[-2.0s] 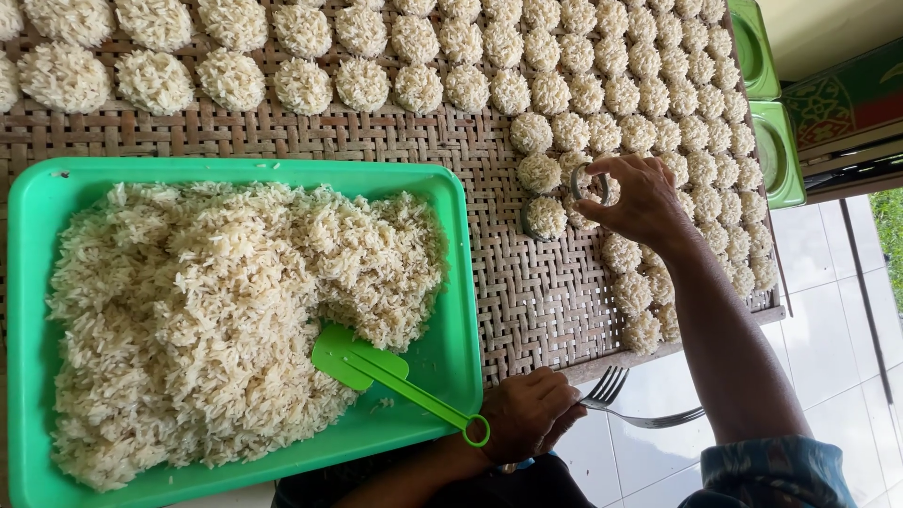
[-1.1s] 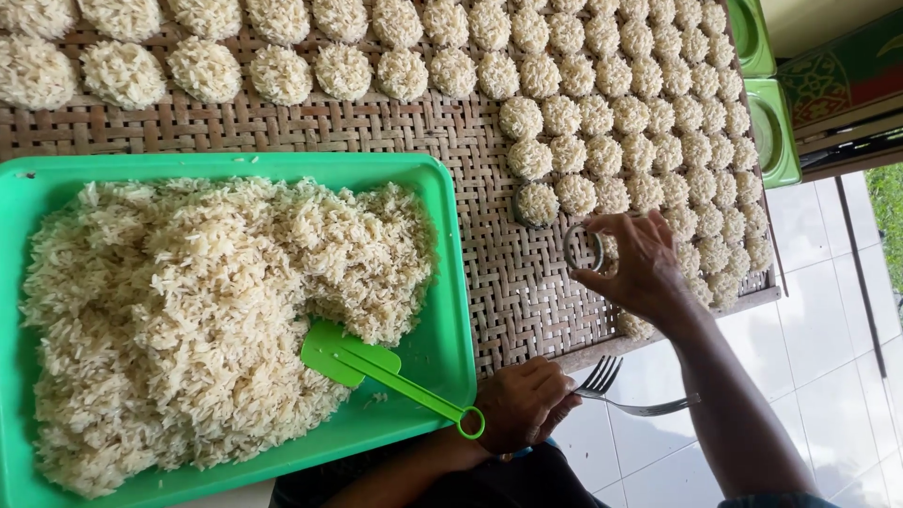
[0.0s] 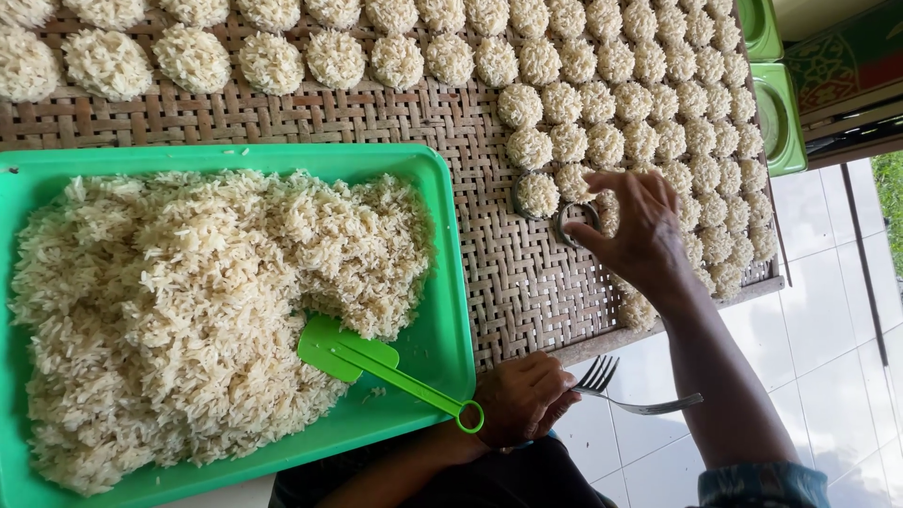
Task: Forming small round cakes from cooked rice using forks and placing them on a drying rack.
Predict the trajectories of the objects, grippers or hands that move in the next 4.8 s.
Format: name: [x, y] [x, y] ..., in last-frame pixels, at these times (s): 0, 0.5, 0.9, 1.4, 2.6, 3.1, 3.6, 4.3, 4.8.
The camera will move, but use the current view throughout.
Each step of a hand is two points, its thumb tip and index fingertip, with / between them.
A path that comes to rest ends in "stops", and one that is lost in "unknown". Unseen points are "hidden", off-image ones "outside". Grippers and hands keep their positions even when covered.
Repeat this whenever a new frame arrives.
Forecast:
metal ring mold: [533, 199] [535, 198] [533, 199] [534, 203] [536, 198] [564, 190] [544, 261] [521, 237] [521, 237]
metal fork: [573, 391] [569, 392] [563, 363] [509, 314] [504, 312] [504, 316] [510, 328] [504, 333] [535, 354]
metal fork: [610, 401] [605, 401] [590, 367] [520, 295] [513, 296] [515, 301] [526, 322] [520, 327] [557, 352]
left hand: [578, 395]/[570, 383] [576, 394]/[563, 388] [566, 370]/[552, 382] [520, 316]/[527, 324] [514, 315]/[524, 325] [515, 319]/[523, 328] [526, 335]/[533, 341] [523, 342]/[530, 346] [548, 372]/[552, 367]
right hand: [568, 230]/[592, 191] [526, 215]/[559, 167] [528, 218]/[552, 163] [512, 224]/[545, 167] [535, 223]/[546, 170] [553, 217]/[566, 165] [534, 288]/[553, 246] [561, 213]/[567, 214] [554, 195]/[539, 196]

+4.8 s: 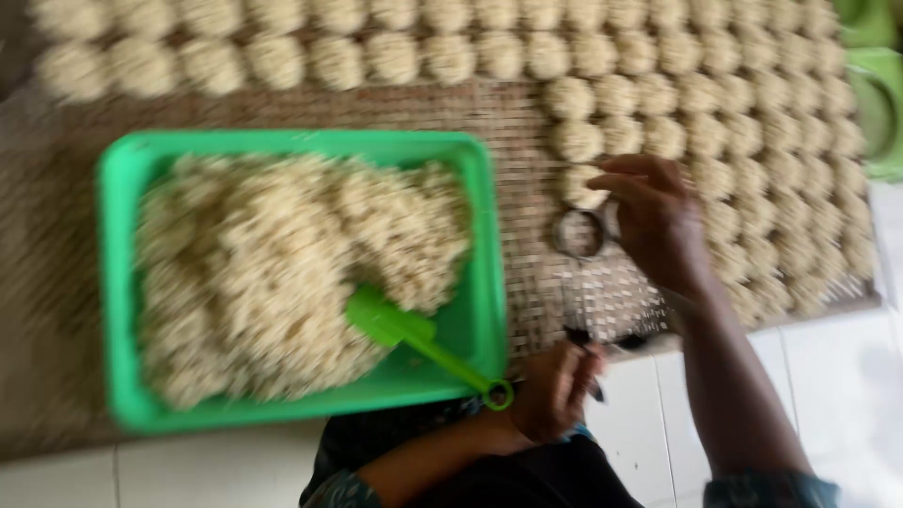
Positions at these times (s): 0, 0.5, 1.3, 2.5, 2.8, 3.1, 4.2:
metal fork: [581, 346] [366, 338] [328, 325] [335, 333] [339, 333] [340, 336] [344, 340]
metal fork: [604, 346] [383, 329] [338, 313] [349, 318] [351, 319] [353, 322] [362, 328]
small clump of cooked rice: hidden hidden [365, 192] [370, 189] [384, 188] [395, 188] [540, 191]
left hand: [594, 364]/[599, 361] [388, 343]/[406, 341] [340, 330]/[367, 328] [346, 336]/[377, 330] [353, 335]/[379, 333] [352, 339]/[379, 335] [374, 338]/[385, 334]
right hand: [607, 191]/[591, 192] [363, 197]/[343, 171] [387, 199]/[374, 171] [381, 161]/[371, 123] [354, 178]/[349, 152] [380, 190]/[375, 175] [586, 196]/[543, 176]

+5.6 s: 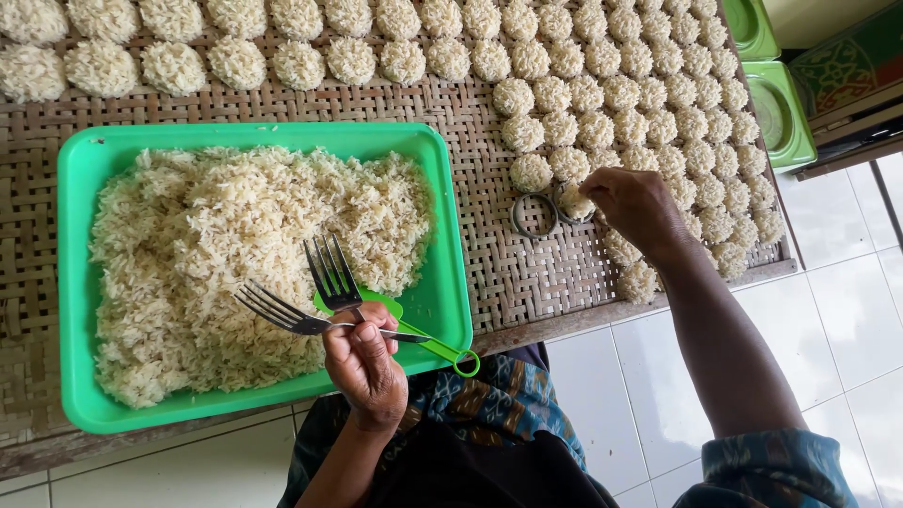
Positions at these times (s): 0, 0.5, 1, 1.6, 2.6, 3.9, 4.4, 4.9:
metal ring mold: [533, 214] [533, 214] [533, 214] [532, 216] [528, 239] stops
right hand: [591, 189]/[588, 193] [597, 177]/[575, 184] [566, 197]/[565, 201] [545, 211]/[545, 211] [550, 201]/[533, 200] [555, 179]/[552, 157] [554, 160]/[560, 160] [529, 198]/[548, 170]

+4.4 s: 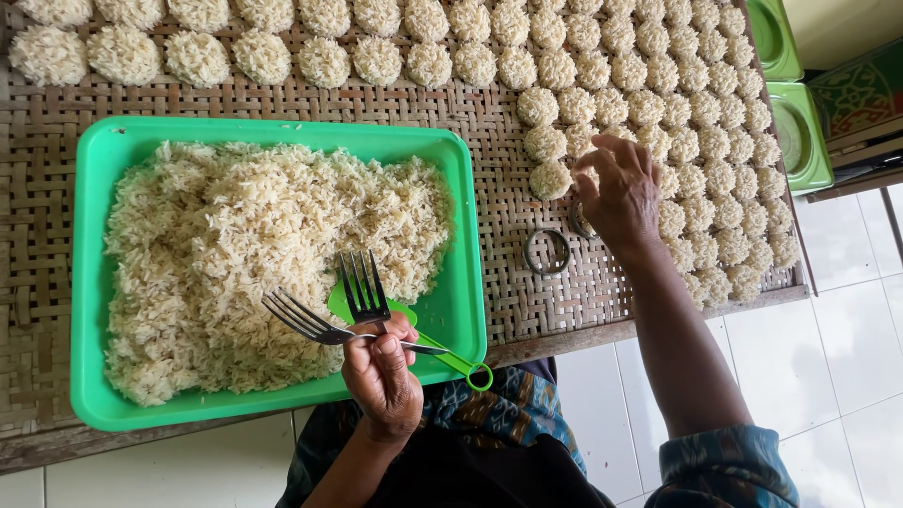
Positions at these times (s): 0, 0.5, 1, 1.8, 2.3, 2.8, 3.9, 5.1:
metal ring mold: [546, 250] [546, 250] [553, 231] [541, 223] stops
metal fork: [357, 336] [358, 335] [360, 335] [305, 338] [306, 336] [314, 333] [319, 335] [345, 326]
metal fork: [381, 329] [382, 326] [382, 327] [323, 321] [327, 324] [337, 321] [343, 321] [368, 318]
small clump of cooked rice: hidden hidden hidden hidden hidden [394, 220] [400, 234] [565, 223]
left hand: [390, 336]/[399, 332] [392, 335]/[399, 331] [391, 336]/[400, 332] [326, 340]/[350, 339] [324, 338]/[349, 337] [332, 338]/[356, 339] [336, 337]/[360, 337] [370, 333]/[388, 336]
right hand: [578, 172]/[584, 173] [551, 210]/[573, 183] [543, 251]/[572, 233] [335, 233]/[334, 186] [368, 276]/[362, 248] [392, 228]/[387, 211] [409, 267]/[383, 238] [576, 236]/[544, 201]

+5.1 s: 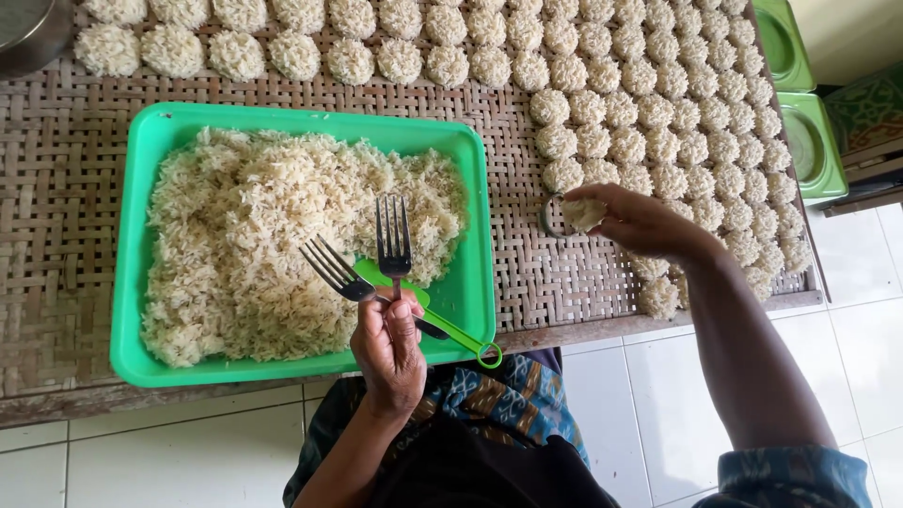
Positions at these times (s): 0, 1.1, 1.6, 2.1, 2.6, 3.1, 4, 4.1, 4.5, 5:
metal fork: [375, 295] [377, 298] [376, 295] [391, 282] [569, 232] [715, 273] [701, 248] [709, 245] [695, 239] [685, 235]
metal fork: [397, 289] [396, 291] [398, 288] [409, 265] [613, 207] [575, 218] [604, 218] [608, 212] [581, 223] [592, 214]
small clump of cooked rice: [583, 213] [566, 219] stops
left hand: [398, 301]/[414, 308] [399, 301]/[413, 310] [400, 301]/[413, 311] [421, 292]/[425, 291] [611, 230]/[595, 238] [563, 224]/[569, 214] [594, 223]/[603, 214] [594, 218]/[603, 207] [568, 231]/[578, 218] [577, 222]/[588, 209]
right hand: [594, 225]/[563, 193] [592, 210]/[587, 175] [588, 196]/[578, 197] [596, 192]/[582, 196] [569, 298]/[559, 282] [802, 299]/[793, 295] [720, 263]/[717, 264] [726, 263]/[723, 265] [714, 257]/[711, 258] [702, 254]/[698, 254]

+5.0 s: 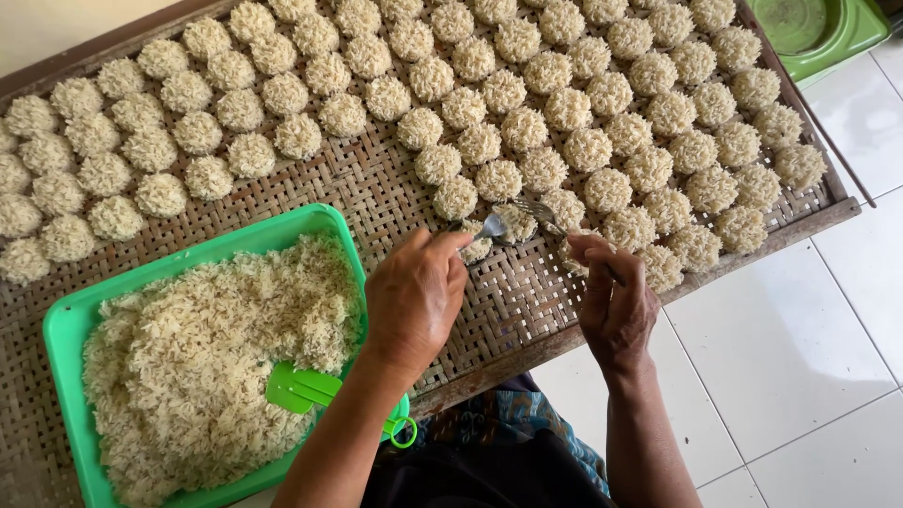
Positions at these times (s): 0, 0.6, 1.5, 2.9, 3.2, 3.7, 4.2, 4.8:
metal fork: [569, 237] [575, 237] [577, 251] [585, 258] [584, 261] [586, 263] [581, 268] [594, 247]
right hand: [594, 253]/[590, 254] [606, 251]/[599, 252] [605, 257]/[601, 261] [622, 264]/[620, 265] [624, 266]/[621, 266] [622, 271]/[622, 275] [613, 274]/[612, 278] [616, 280]/[614, 279]

